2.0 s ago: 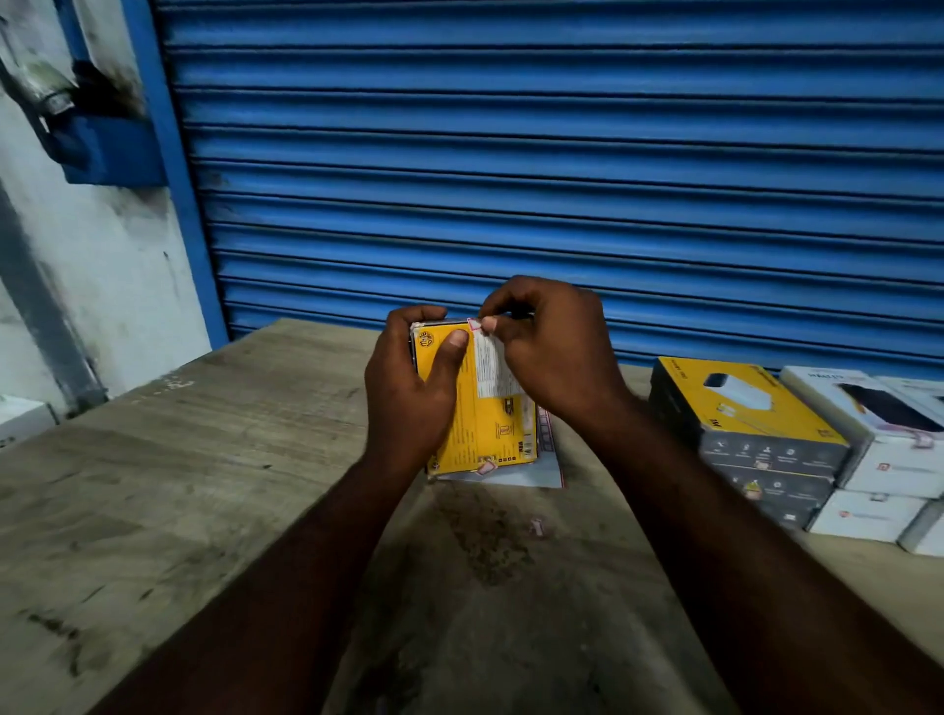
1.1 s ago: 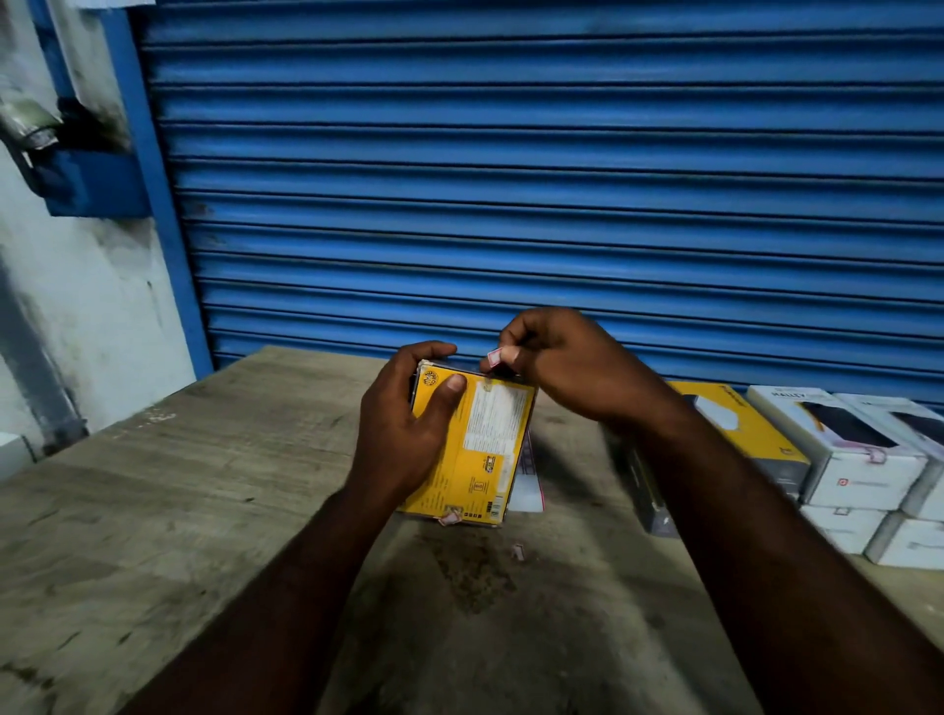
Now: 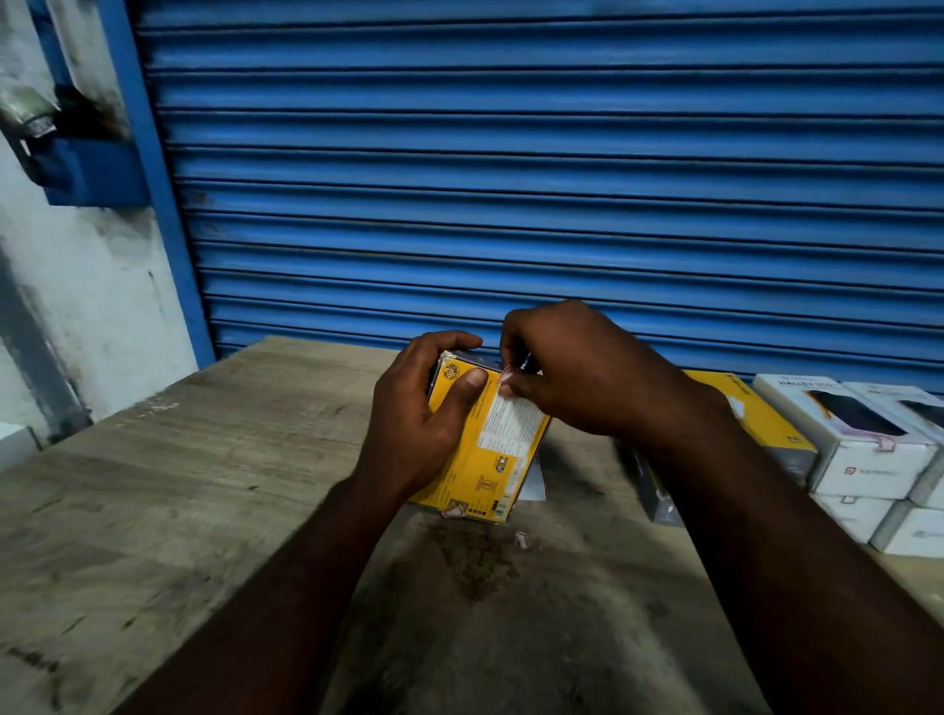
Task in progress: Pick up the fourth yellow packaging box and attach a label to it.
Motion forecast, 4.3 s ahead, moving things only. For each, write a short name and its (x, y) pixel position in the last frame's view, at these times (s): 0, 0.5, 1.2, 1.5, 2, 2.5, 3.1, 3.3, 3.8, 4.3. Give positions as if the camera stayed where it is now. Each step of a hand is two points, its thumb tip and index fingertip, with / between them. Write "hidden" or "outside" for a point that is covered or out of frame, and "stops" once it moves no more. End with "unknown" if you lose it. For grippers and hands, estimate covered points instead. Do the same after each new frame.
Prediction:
yellow and grey packaging box: (481, 438) (482, 428) (470, 413) (470, 414) (483, 401) (478, 400) (479, 401) (479, 401) (478, 408) (485, 414)
small red and white label: (506, 379) (505, 366) (486, 345) (485, 347) (493, 352) (487, 357) (472, 354) (478, 364) (472, 365) (490, 358)
small red and white label: (453, 513) (459, 499) (463, 485) (462, 485) (476, 466) (473, 462) (486, 464) (493, 461) (484, 470) (491, 483)
left hand: (473, 365)/(473, 337) (465, 362)/(461, 345) (443, 346)/(443, 331) (446, 342)/(445, 330) (458, 352)/(450, 319) (461, 353)/(442, 315) (440, 335)/(442, 310) (467, 346)/(446, 310) (437, 342)/(446, 322) (478, 384)/(446, 298)
right hand: (493, 385)/(504, 366) (493, 377)/(501, 358) (481, 360)/(479, 331) (482, 358)/(480, 330) (492, 345)/(493, 321) (481, 342)/(493, 318) (496, 328)/(490, 317) (501, 326)/(489, 320) (470, 353)/(491, 326) (490, 327)/(502, 320)

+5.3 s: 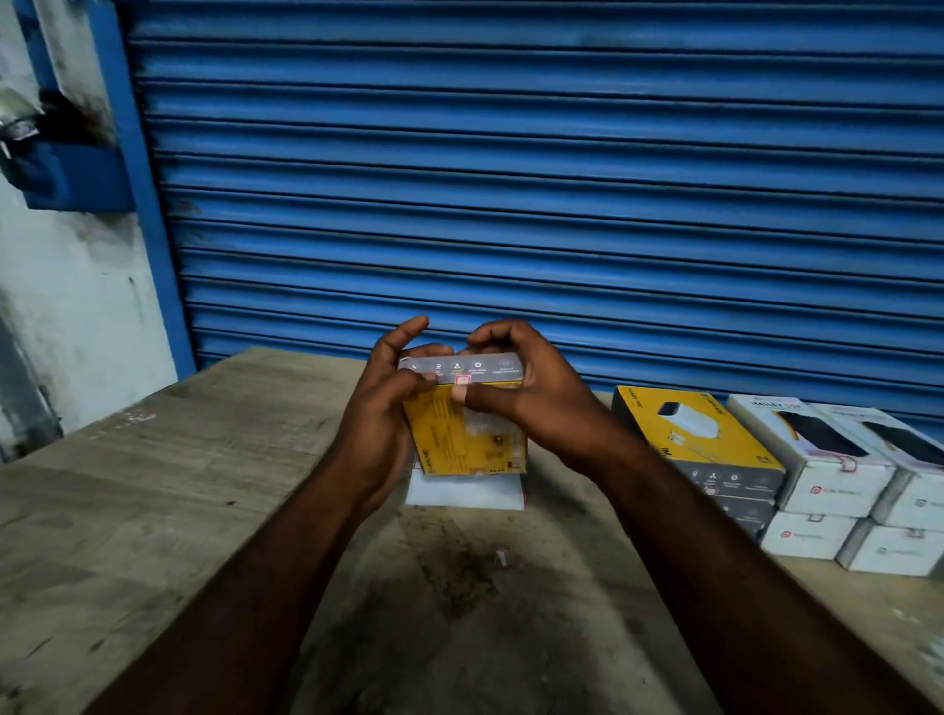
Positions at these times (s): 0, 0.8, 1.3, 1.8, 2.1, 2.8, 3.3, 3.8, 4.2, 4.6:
yellow and grey packaging box: (465, 416) (440, 379) (439, 377) (442, 387) (450, 397) stops
small red and white label: (462, 380) (433, 314) (433, 334) (441, 350) (447, 359) stops
small red and white label: hidden (455, 446) (445, 393) (449, 396) (481, 370) (468, 401) (466, 390) (461, 402) (455, 414) (454, 417)
left hand: (436, 377)/(433, 322) (417, 374)/(377, 354) (416, 385)/(415, 363) (425, 387)/(426, 372) (430, 392)/(417, 374) (436, 396)/(421, 381) (436, 398)/(421, 380) (431, 397)/(416, 379) stops
right hand: (453, 389)/(471, 337) (468, 402)/(489, 322) (456, 421)/(452, 363) (455, 392)/(453, 381) (478, 369)/(477, 368) (465, 398)/(466, 400) (463, 386)/(463, 384) (465, 391)/(459, 388) (453, 400)/(450, 409) (444, 412)/(449, 410)

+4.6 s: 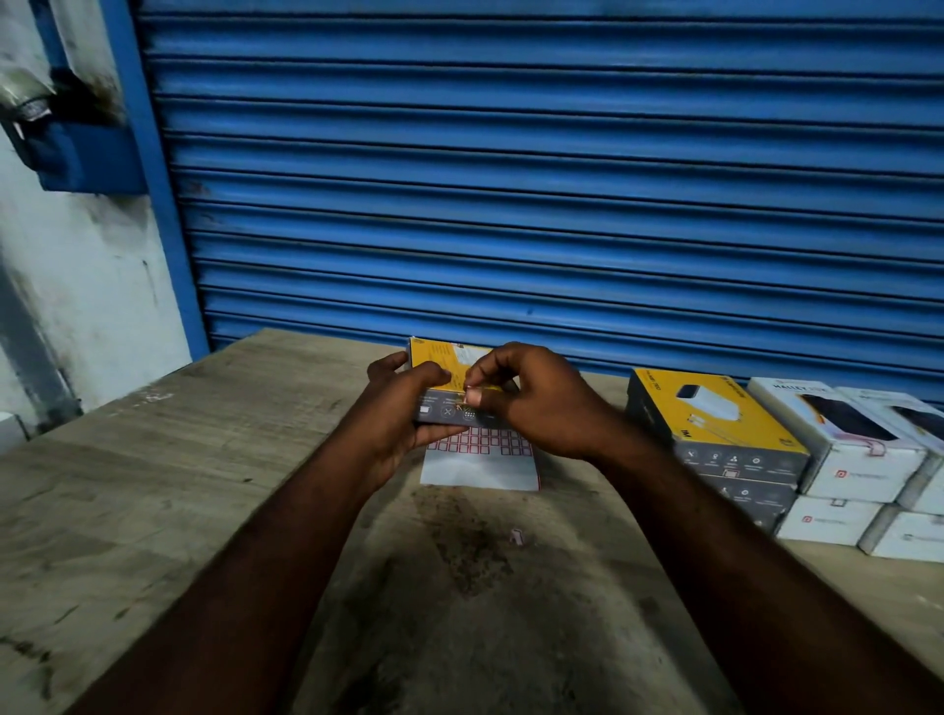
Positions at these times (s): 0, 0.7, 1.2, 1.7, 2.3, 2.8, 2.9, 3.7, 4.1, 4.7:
yellow and grey packaging box: (460, 382) (463, 381) (488, 353) (478, 364) (496, 388) (542, 413) (546, 413) (540, 393) (534, 399) (529, 367)
small red and white label: (457, 345) (460, 345) (496, 294) (481, 314) (502, 355) (542, 381) (544, 380) (548, 338) (543, 332) (530, 352)
small red and white label: (469, 395) (469, 394) (492, 409) (485, 396) (500, 399) (542, 421) (548, 424) (543, 444) (533, 469) hidden
left hand: (446, 376)/(426, 361) (442, 375)/(438, 372) (464, 374)/(440, 326) (458, 371)/(436, 338) (465, 374)/(457, 352) (538, 428)/(514, 381) (533, 445)/(518, 383) (538, 441)/(487, 362) (532, 417)/(494, 366) (452, 342)/(489, 351)
right hand: (459, 390)/(464, 388) (460, 411)/(463, 379) (483, 406)/(490, 360) (483, 372)/(495, 363) (494, 396)/(517, 370) (561, 418)/(579, 380) (564, 411)/(579, 381) (561, 428)/(571, 387) (566, 409)/(595, 389) (587, 399)/(597, 347)

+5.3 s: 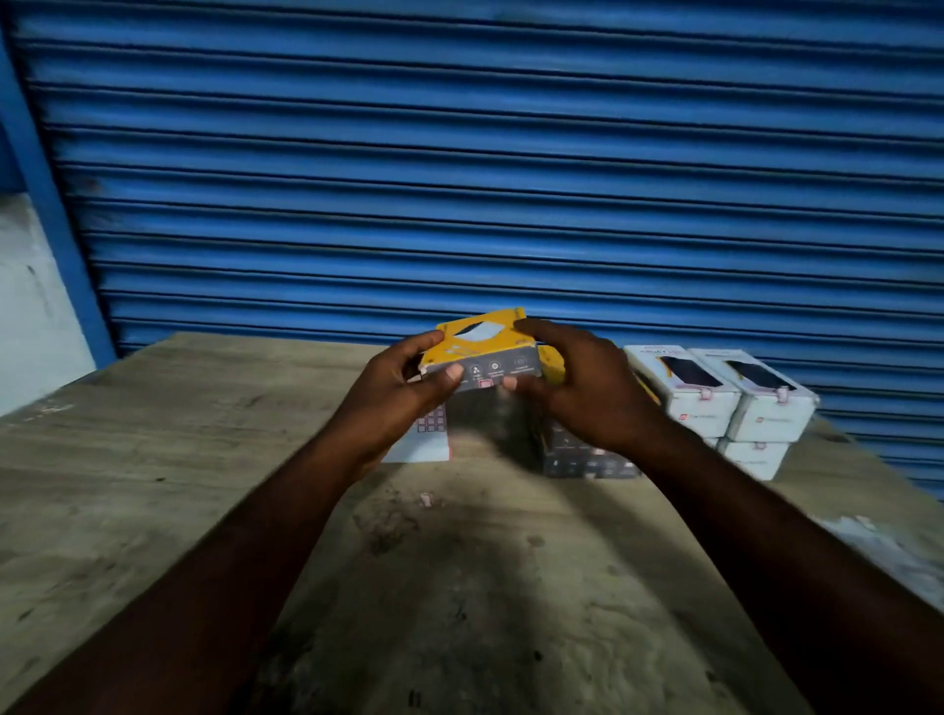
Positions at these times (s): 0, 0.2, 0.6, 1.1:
yellow and grey packaging box: (481, 349) (536, 346) (595, 355) (609, 361)
small red and white label: (485, 383) (542, 383) (605, 392) (623, 399)
left hand: (460, 372)/(446, 336) (529, 367)/(496, 327) (589, 370)/(565, 332) (579, 390)/(562, 337)
right hand: (499, 376)/(518, 317) (560, 377)/(569, 320) (634, 374)/(633, 339) (650, 395)/(646, 364)

